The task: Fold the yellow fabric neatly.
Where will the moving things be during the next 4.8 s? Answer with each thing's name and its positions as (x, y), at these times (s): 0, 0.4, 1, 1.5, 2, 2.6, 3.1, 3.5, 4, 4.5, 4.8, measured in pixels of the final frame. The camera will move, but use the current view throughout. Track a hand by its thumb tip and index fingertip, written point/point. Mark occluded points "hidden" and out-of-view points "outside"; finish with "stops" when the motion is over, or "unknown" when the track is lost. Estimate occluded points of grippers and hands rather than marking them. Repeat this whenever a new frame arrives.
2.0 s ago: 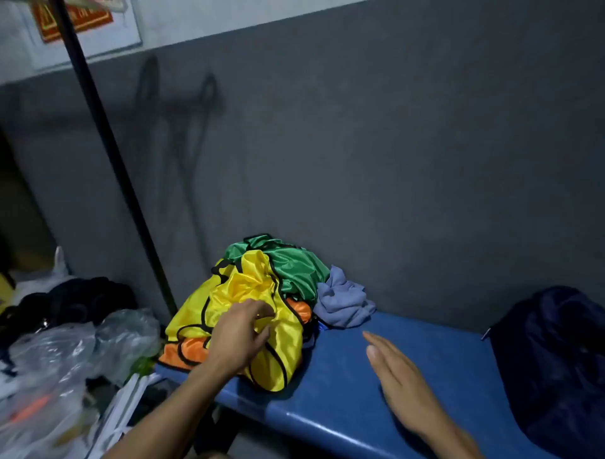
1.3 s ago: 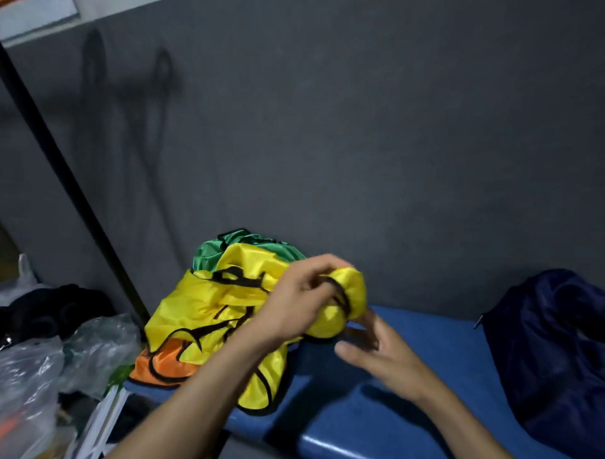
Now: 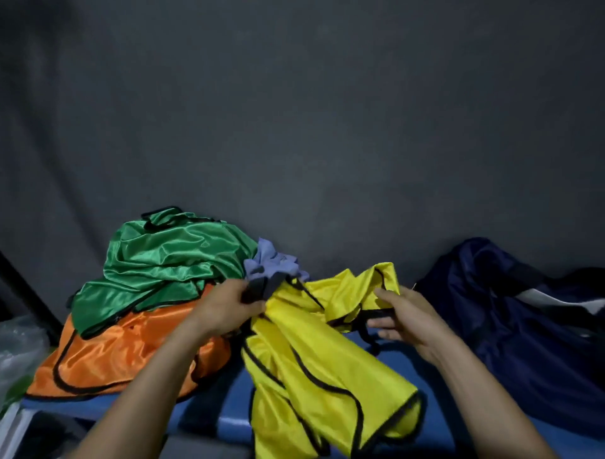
yellow satin vest with black trim: (317, 360) (313, 363) (291, 369) (309, 382) (309, 371) (320, 369) (301, 353) (335, 306) (307, 404) (330, 427) (335, 418)
left hand: (269, 309)/(255, 308) (301, 391)/(309, 352) (307, 275)/(303, 296) (305, 376)/(309, 385) (329, 334)/(316, 348) (347, 293)/(349, 293) (293, 208)/(297, 227) outside (331, 29)/(335, 79) (303, 187)/(311, 204) (316, 287)/(315, 294)
right hand: (374, 288)/(371, 291) (383, 274)/(369, 277) (311, 322)/(309, 296) (343, 318)/(338, 321) (362, 268)/(382, 297) (361, 252)/(364, 286) (379, 262)/(369, 247) (460, 100)/(424, 119) (376, 97)/(352, 119) (323, 204)/(320, 203) (428, 63)/(389, 93)

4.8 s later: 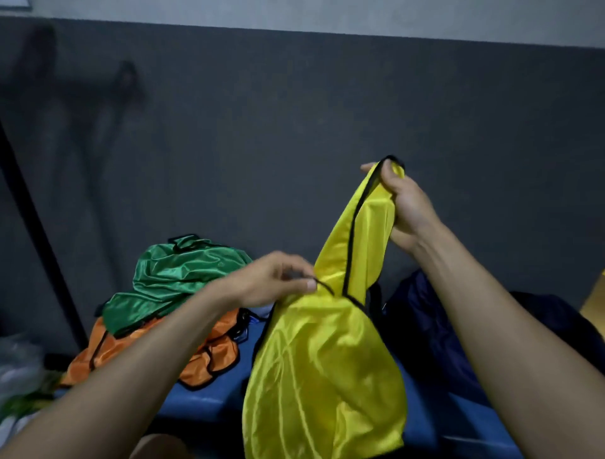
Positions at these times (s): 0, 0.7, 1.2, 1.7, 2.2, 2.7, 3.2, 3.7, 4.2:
yellow satin vest with black trim: (329, 350) (304, 346) (279, 352) (298, 341) (323, 348) (289, 328) (280, 346) (280, 343) (313, 344)
left hand: (317, 283)/(315, 289) (300, 218)/(307, 231) (294, 220)/(296, 238) (282, 227)/(288, 238) (306, 249)/(311, 247) (312, 197)/(315, 197) (300, 202)/(304, 201) (277, 203)/(280, 203) (277, 248)/(279, 239)
right hand: (379, 162)/(359, 174) (343, 259)/(338, 215) (311, 273)/(301, 229) (321, 231)/(320, 236) (313, 215)/(340, 232) (353, 228)/(346, 218) (310, 222)/(303, 235) (327, 242)/(348, 275) (346, 214)/(351, 239)

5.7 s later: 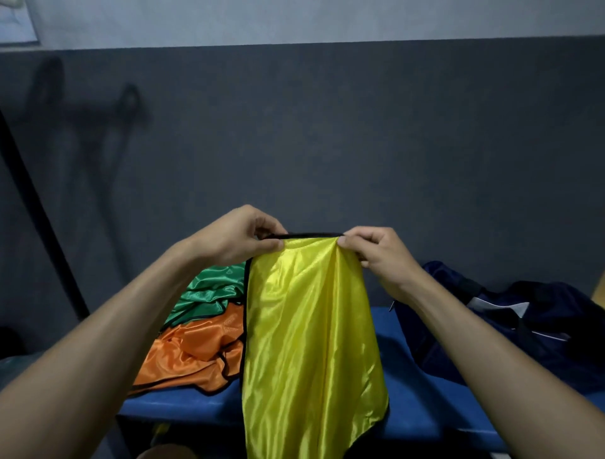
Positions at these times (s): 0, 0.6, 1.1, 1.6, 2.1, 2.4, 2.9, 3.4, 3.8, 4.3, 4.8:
yellow satin vest with black trim: (310, 345) (304, 351) (336, 341) (294, 343) (292, 339) (289, 343) (283, 368) (297, 363) (304, 361) (293, 346) (286, 341)
left hand: (285, 243)/(291, 246) (268, 222)/(279, 224) (254, 221)/(260, 227) (242, 213)/(252, 214) (221, 202)/(231, 202) (226, 202)/(237, 202) (281, 231)/(292, 233) (286, 226)/(296, 236) (315, 223)/(302, 233) (268, 206)/(261, 213) (232, 200)/(233, 207)
right hand: (336, 240)/(336, 249) (347, 280)/(361, 292) (363, 239)/(396, 248) (381, 263)/(393, 268) (381, 284)/(412, 277) (390, 275)/(416, 279) (314, 281)/(314, 275) (305, 256)/(321, 248) (296, 269)/(317, 277) (342, 287)/(363, 298) (390, 290)/(407, 298)

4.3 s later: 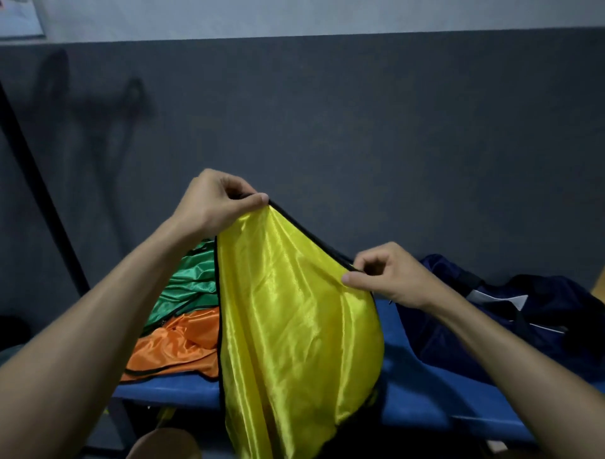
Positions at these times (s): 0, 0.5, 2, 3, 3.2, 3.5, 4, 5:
yellow satin vest with black trim: (293, 331) (287, 327) (331, 330) (318, 356) (314, 356) (322, 348) (363, 326) (301, 334)
left hand: (269, 196)/(262, 203) (235, 191)/(235, 197) (237, 220)/(231, 226) (311, 245)/(310, 240) (304, 240)/(313, 239) (284, 242)/(298, 236) (331, 248)/(331, 230) (295, 212)/(267, 202)
right hand: (341, 276)/(361, 287) (388, 279)/(405, 287) (430, 220)/(428, 213) (313, 239)/(322, 231) (306, 248)/(317, 236) (345, 239)/(341, 224) (374, 205)/(354, 188) (365, 217)/(352, 206)

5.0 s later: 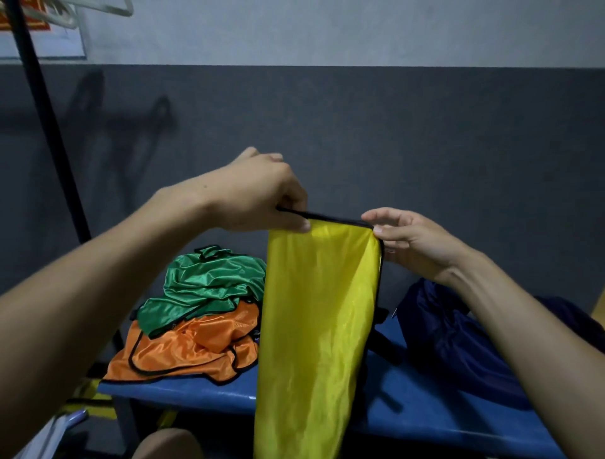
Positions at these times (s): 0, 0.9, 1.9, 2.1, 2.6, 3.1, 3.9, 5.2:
yellow satin vest with black trim: (312, 336) (297, 328) (401, 291) (348, 351) (331, 377) (366, 383) (352, 374) (352, 366)
left hand: (312, 224)/(286, 214) (292, 170)/(276, 176) (304, 227)/(302, 244) (279, 296)/(274, 310) (303, 339)/(301, 329) (364, 384)/(364, 369) (376, 386)/(409, 378) (480, 399)/(480, 381)
right hand: (372, 232)/(361, 221) (369, 222)/(354, 211) (346, 207)/(337, 200) (307, 277)/(300, 275) (286, 304)/(283, 298) (405, 348)/(403, 347) (499, 414)/(525, 424) (470, 398)/(475, 392)

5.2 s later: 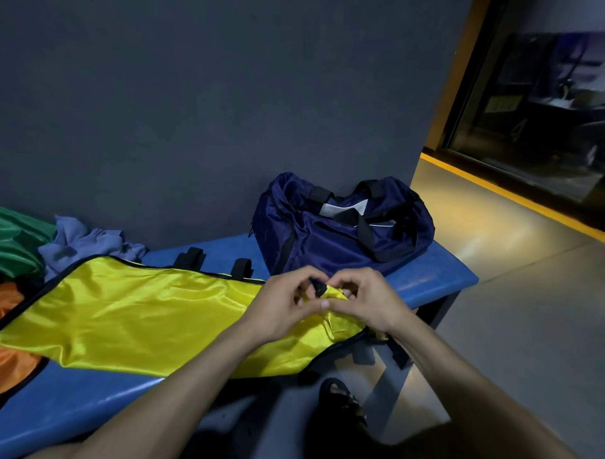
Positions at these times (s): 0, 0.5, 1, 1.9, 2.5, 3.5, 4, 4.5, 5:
yellow satin vest with black trim: (184, 322) (183, 321) (189, 320) (194, 320) (192, 318) (216, 322) (219, 326) (217, 321) (214, 322)
left hand: (330, 301)/(330, 282) (318, 312)/(319, 309) (316, 300)/(310, 302) (335, 265)/(336, 263) (345, 259)/(345, 254) (251, 319)/(255, 290) (249, 279)/(242, 263) (248, 263)/(249, 254) (203, 263)/(190, 264)
right hand: (322, 302)/(326, 293) (366, 314)/(356, 295) (362, 289)/(355, 290) (345, 273)/(344, 246) (335, 269)/(340, 276) (361, 275)/(370, 286) (358, 265)/(364, 278) (362, 265)/(364, 282) (360, 259)/(362, 278)

